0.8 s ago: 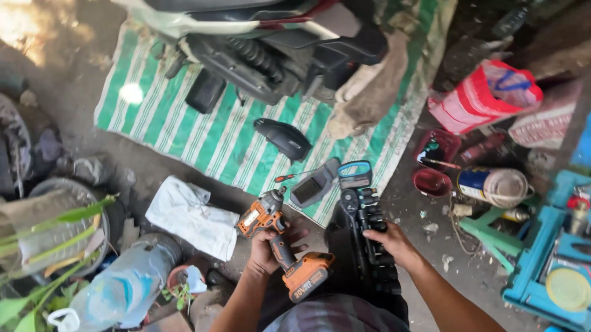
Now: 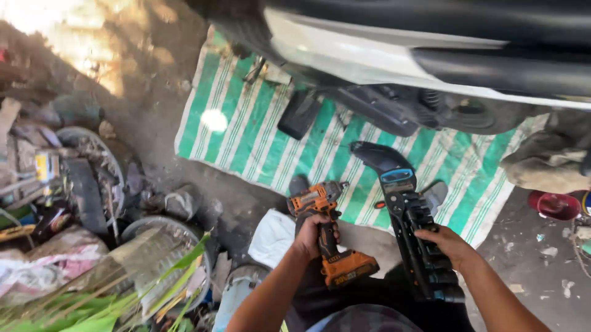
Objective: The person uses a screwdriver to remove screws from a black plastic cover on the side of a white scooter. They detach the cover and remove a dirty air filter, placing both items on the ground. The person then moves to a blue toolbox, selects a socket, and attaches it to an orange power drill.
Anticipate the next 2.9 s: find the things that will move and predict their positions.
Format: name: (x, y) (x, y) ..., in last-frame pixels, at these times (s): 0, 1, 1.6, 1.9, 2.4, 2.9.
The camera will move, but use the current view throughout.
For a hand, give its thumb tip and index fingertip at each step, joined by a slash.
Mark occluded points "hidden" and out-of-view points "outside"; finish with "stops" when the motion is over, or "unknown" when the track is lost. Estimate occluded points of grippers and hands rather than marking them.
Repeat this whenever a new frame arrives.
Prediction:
orange cordless power drill: (328, 231) (269, 166) (220, 154) (232, 131) (238, 133) (232, 124)
black socket set rack with ratchet and blue tag: (417, 236) (289, 144) (252, 124) stops
left hand: (329, 216)/(335, 223) (276, 164)/(275, 164) (227, 160)/(232, 150) (242, 130)/(241, 132) (243, 129)/(241, 126) (235, 119)/(233, 120)
right hand: (414, 229)/(418, 230) (297, 161)/(301, 162) (254, 129)/(260, 130) (277, 151)/(281, 144) (324, 172)/(325, 160) (321, 182)/(320, 175)

